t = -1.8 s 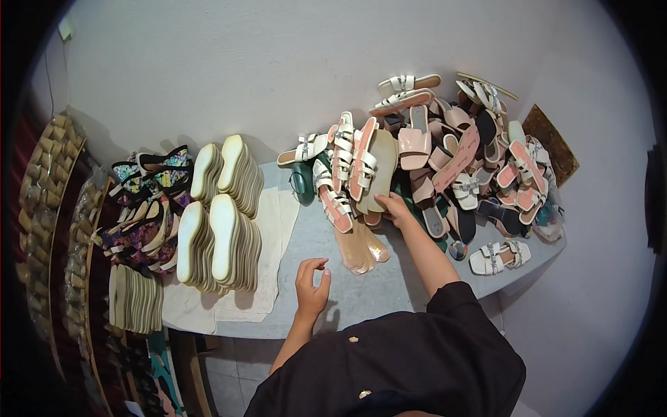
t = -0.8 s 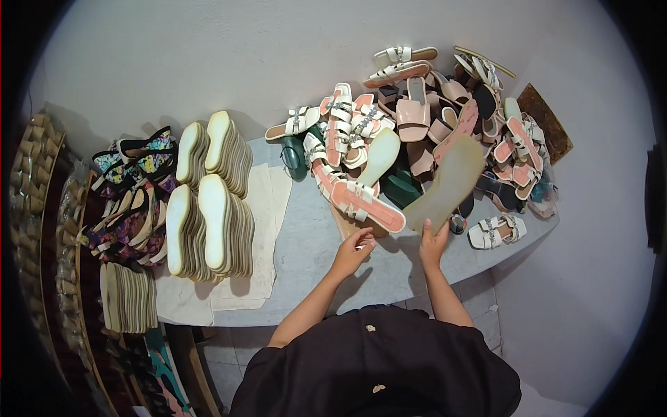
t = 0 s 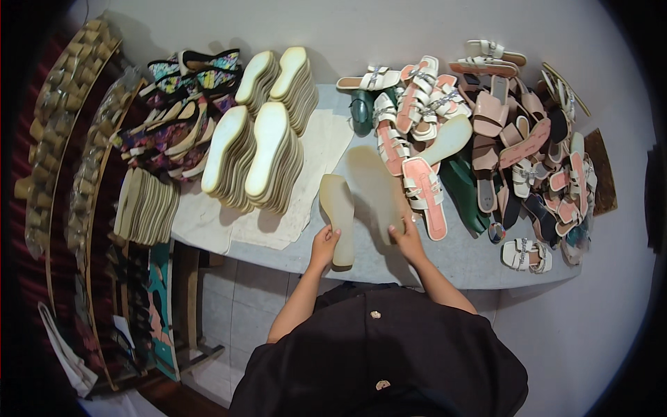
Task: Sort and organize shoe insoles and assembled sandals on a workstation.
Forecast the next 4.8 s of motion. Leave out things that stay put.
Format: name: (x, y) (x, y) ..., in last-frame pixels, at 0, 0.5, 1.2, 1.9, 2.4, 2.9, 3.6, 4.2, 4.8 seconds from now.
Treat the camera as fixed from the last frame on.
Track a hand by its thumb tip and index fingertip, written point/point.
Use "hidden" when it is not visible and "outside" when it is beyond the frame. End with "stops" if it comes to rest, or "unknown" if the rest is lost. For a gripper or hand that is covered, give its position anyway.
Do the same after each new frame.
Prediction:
translucent tan rubber sole: (375, 193) (387, 206) (364, 219) (362, 215) (364, 223) (364, 223) hidden hidden hidden
white sole with yellowish edge: (446, 141) (446, 141) (446, 141) (446, 141) (446, 141) (416, 180) (362, 220) (361, 220) (367, 221)
left hand: (341, 231)/(343, 227) (349, 245)/(334, 224) (355, 241)/(347, 221) (370, 229)/(364, 208) (373, 233)/(371, 211) (365, 227)/(358, 205) (355, 231)/(343, 214) (362, 230)/(357, 210) (366, 229)/(359, 206)
right hand: (388, 227)/(391, 216) (394, 235)/(404, 216) (365, 266)/(379, 236) (371, 257)/(376, 233) (438, 153)/(443, 157) (425, 187)/(442, 170) (371, 226)/(377, 205) (373, 226)/(380, 209) (471, 180)/(483, 165)

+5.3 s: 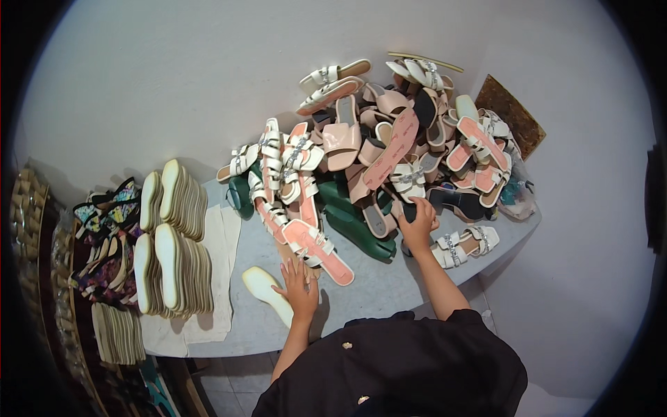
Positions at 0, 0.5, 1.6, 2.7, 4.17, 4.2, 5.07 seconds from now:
white sole with yellowish edge: (270, 294) (270, 294) (274, 295) (277, 286) (284, 297) stops
pink printed insole with grey back: (391, 149) (397, 147) (239, 308) (235, 298) (255, 295) stops
yellowish rubber sole: (426, 60) (426, 60) (426, 60) (426, 60) (426, 60) (426, 60) (355, 190)
left hand: (313, 280)/(301, 260) (324, 277)/(317, 259) (272, 325)/(245, 324) (270, 317)/(245, 309) (355, 255)/(348, 243) (351, 256)/(344, 245) (383, 202)/(347, 190)
right hand: (402, 216)/(411, 198) (366, 189)/(380, 162) (305, 337)/(296, 326) (292, 316)/(289, 293) (454, 81)/(451, 74) (453, 81)/(451, 75) (403, 220)/(405, 209)

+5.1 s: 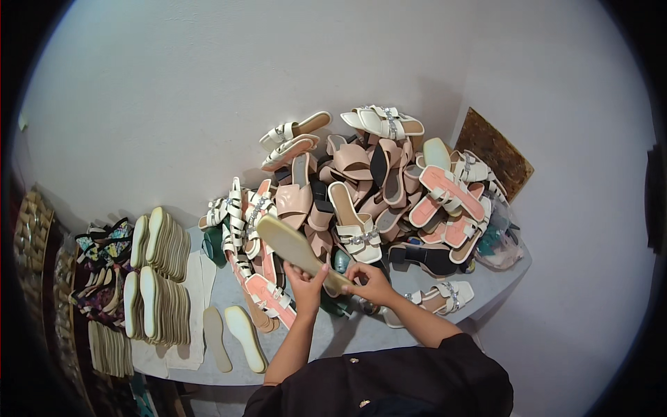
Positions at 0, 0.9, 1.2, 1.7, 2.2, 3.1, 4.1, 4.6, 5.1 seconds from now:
yellowish rubber sole: (300, 253) (237, 302) (227, 309) (190, 337) (215, 339) (209, 334) hidden hidden hidden
pale white rubber sole: (437, 154) (449, 142) (451, 125) (366, 272) (289, 325) (231, 344) (217, 335) stops
left hand: (322, 269)/(293, 253) (260, 311)/(222, 304) (251, 318)/(208, 312) (215, 346)/(178, 341) (231, 345)/(207, 333) (229, 351)/(204, 339) (236, 347)/(213, 334) (236, 350)/(211, 334) (238, 358)/(211, 335)
right hand: (345, 286)/(350, 274) (450, 132)/(463, 125) (459, 127)/(470, 115) (380, 269)/(389, 255) (295, 310)/(300, 298) (235, 333)/(243, 315) (261, 356)/(254, 334) (259, 355)/(252, 334) (257, 362)/(252, 336)

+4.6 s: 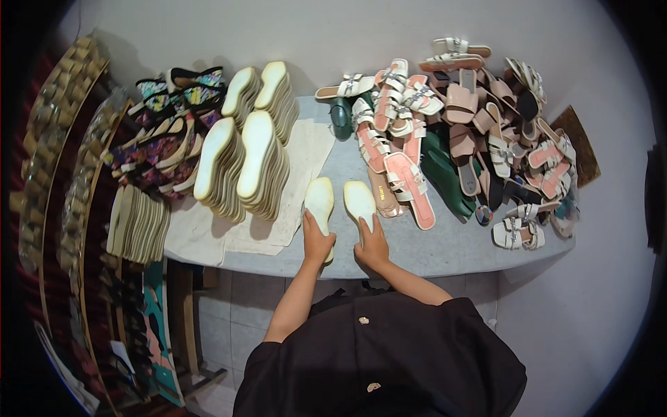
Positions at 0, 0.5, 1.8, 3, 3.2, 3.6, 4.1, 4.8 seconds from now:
white sole with yellowish edge: (361, 210) (361, 210) (380, 216) (380, 216) (380, 216) (380, 216) (380, 216) hidden
grey insole: hidden hidden hidden (571, 166) (537, 188) (520, 194) (504, 196) (364, 206)
left hand: (332, 235)/(307, 211) (332, 246)/(308, 212) (492, 212)/(496, 199) (489, 193)/(488, 187) (493, 192)/(490, 195) (491, 208)/(487, 199) (486, 242)/(475, 212) (372, 248)/(348, 227)
right hand: (361, 245)/(363, 219) (355, 253)/(360, 221) (536, 206)/(538, 200) (554, 181)/(555, 178) (510, 214)/(510, 204) (513, 213)/(516, 198) (499, 213)/(502, 201) (422, 217)/(422, 203)

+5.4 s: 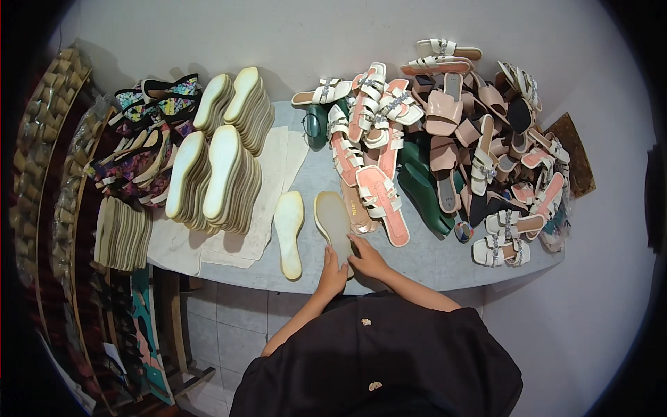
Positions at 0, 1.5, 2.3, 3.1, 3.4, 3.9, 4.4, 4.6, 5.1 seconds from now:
white rhinestone sandal with tan footbed: (483, 160) (483, 160) (483, 160) (483, 139) (477, 145) (481, 173) (488, 176) stops
left hand: (347, 265)/(329, 246) (441, 227)/(443, 216) (473, 207)/(462, 179) (462, 172)/(457, 161) (452, 165)/(441, 161) (471, 223)/(479, 211) (437, 232)/(439, 217) (388, 240)/(381, 228) (290, 252)/(275, 250)
right hand: (351, 258)/(352, 235) (489, 222)/(493, 209) (513, 218)/(520, 206) (489, 186)/(500, 162) (492, 185)/(500, 171) (505, 191)/(513, 180) (499, 209)/(506, 195) (488, 215)/(494, 201) (399, 240)/(399, 235)

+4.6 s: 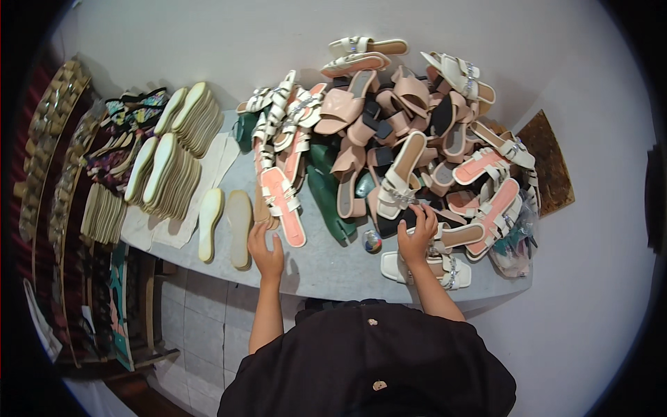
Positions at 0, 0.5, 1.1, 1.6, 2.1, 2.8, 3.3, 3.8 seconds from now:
white sole with yellowish edge: hidden hidden hidden hidden hidden (148, 248) (123, 248) (92, 231)
pale white rubber sole: (210, 223) (214, 217) (224, 219) (218, 219) (208, 226) (132, 282) (98, 278) (75, 239)
grey insole: (240, 227) (240, 227) (239, 222) (224, 228) (224, 227) (145, 262) (116, 260) (84, 239)
left hand: (275, 237)/(268, 224) (216, 240)/(209, 238) (228, 238)/(214, 233) (222, 251)/(208, 236) (214, 254)/(201, 243) (143, 301)/(138, 292) (108, 291)/(104, 286) (76, 250)/(76, 248)
right hand: (402, 224)/(410, 208) (297, 240)/(300, 235) (247, 240)/(269, 234) (253, 251)/(258, 230) (255, 247)/(261, 229) (165, 279)/(172, 260) (133, 272)/(139, 260) (97, 247)/(103, 238)

